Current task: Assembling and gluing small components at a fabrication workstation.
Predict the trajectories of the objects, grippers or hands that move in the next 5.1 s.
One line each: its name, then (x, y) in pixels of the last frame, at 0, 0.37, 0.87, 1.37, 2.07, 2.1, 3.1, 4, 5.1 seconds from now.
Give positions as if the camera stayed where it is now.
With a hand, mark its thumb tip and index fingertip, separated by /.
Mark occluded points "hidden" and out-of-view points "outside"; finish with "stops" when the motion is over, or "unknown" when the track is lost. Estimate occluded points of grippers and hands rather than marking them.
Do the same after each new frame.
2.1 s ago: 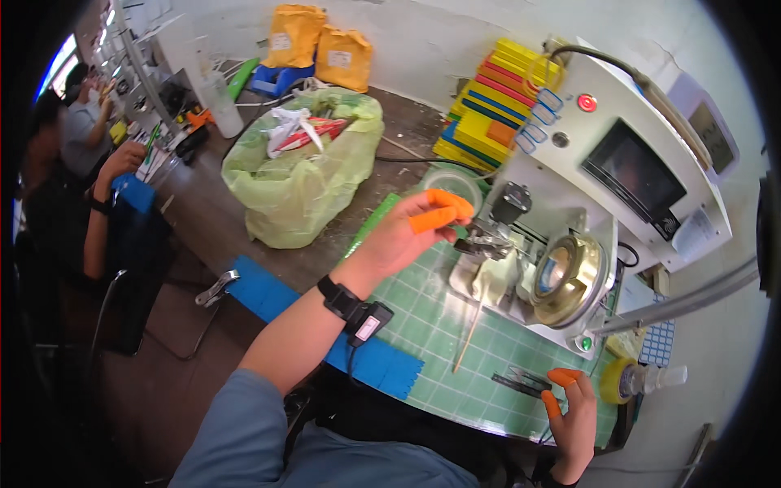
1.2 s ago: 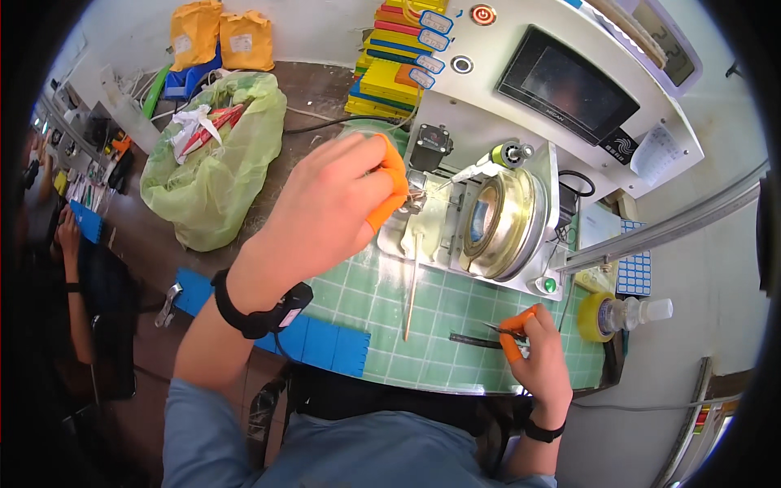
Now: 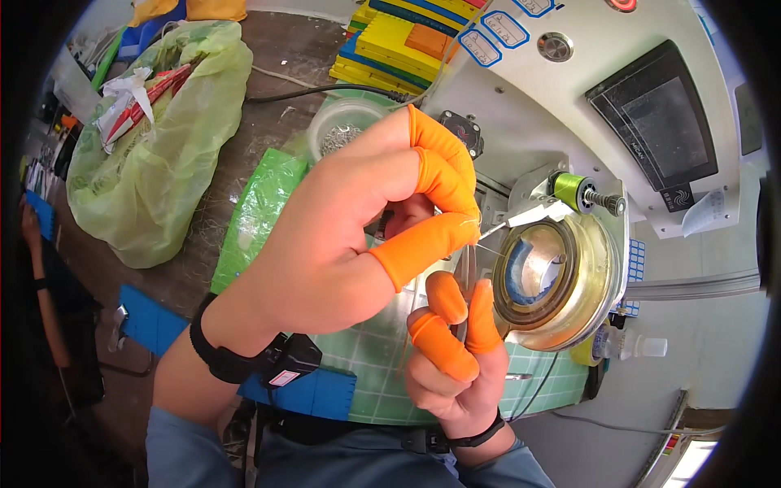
metal thread snips: (467, 283) (466, 282) (490, 408) (554, 382) (506, 362) (510, 366) (502, 366) stops
thin line with small metal hook: (478, 238) (477, 239) (488, 237) hidden hidden hidden (394, 203) (422, 226) hidden
left hand: (451, 237)/(457, 230) (449, 237)/(455, 230) (464, 224)/(466, 209) (221, 278)/(234, 251) (193, 480)/(172, 445) (219, 477)/(204, 439) (343, 226)/(393, 170) (429, 243)/(441, 224) (427, 279)/(436, 270)
right hand: (488, 278)/(456, 313) (483, 274)/(458, 308) (510, 404)/(470, 422) (568, 394)/(540, 390) (506, 373)/(516, 353) (504, 373)/(515, 352) (398, 223)/(401, 213) (405, 228)/(410, 211) (649, 345)/(650, 339)

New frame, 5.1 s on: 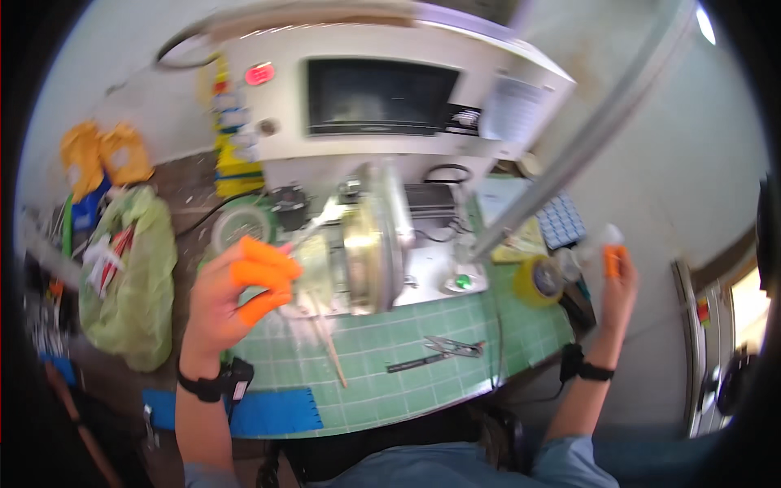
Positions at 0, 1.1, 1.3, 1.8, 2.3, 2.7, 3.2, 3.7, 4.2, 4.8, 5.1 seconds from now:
small white glue bottle: (610, 244) (364, 243) (367, 243) (362, 243) (362, 244) (394, 373) (644, 237) (595, 253) stops
slim black utility knife: (419, 362) (419, 362) (419, 362) (419, 362) (419, 362) (419, 362) (419, 362) (419, 362) (419, 362) (422, 377) (425, 306)
left hand: (290, 297)/(283, 288) (305, 304)/(298, 288) (306, 304)/(299, 288) unknown
right hand: (608, 252)/(609, 247) (372, 245)/(394, 186) (373, 252)/(396, 188) (360, 250)/(388, 185) (354, 249)/(383, 191) (379, 419)/(371, 364) (635, 233)/(635, 224) (556, 327)/(563, 310) (471, 350)/(471, 335) (456, 388)/(435, 377) (459, 318)/(487, 292)

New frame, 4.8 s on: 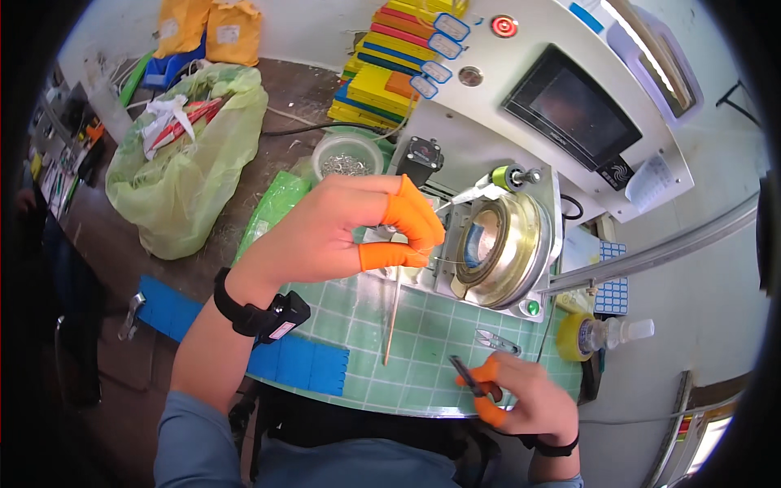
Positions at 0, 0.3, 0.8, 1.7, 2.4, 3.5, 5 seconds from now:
slim black utility knife: (469, 378) (601, 309) (535, 277) (518, 290) (469, 373) stops
thin line with small metal hook: (439, 259) (435, 258) (436, 255) (431, 258) hidden hidden (470, 478)
right hand: (489, 399)/(479, 382) (611, 328)/(609, 317) (461, 275)/(496, 249) (444, 291)/(476, 259) (518, 330)/(535, 315) (620, 392)/(599, 384) outside/(484, 465)

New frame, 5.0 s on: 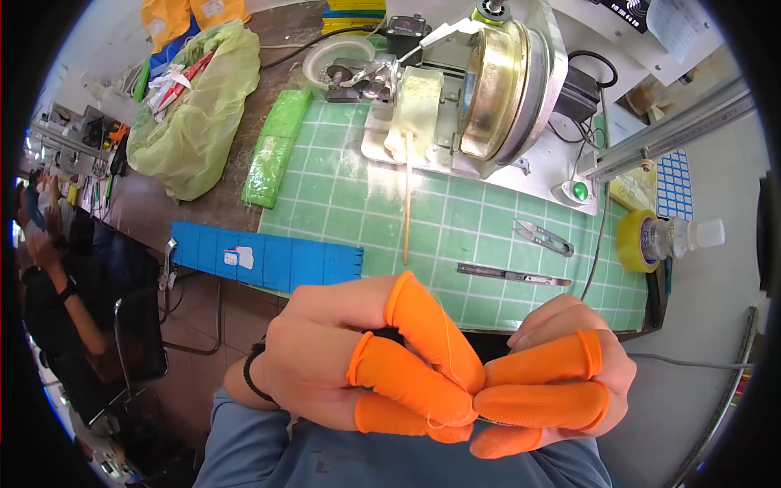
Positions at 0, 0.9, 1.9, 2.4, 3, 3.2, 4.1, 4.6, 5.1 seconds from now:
thin line with small metal hook: (470, 415) (496, 373) (460, 388) (441, 395) hidden hidden (202, 299) hidden hidden
left hand: (449, 440)/(456, 385) (428, 360)/(419, 322) (387, 378)/(387, 343) (411, 391)/(401, 374) (357, 369)/(347, 350) (336, 363)/(325, 346) (150, 303)/(142, 293) (104, 367)/(91, 362) (184, 278)/(176, 267)
right hand: (457, 439)/(487, 397) (485, 375)/(512, 348) (493, 354)/(488, 351) (431, 398)/(440, 388) (388, 366)/(397, 356) (369, 357)/(372, 349) (337, 353)/(318, 301) (353, 311)/(314, 250) (354, 313)/(320, 258)

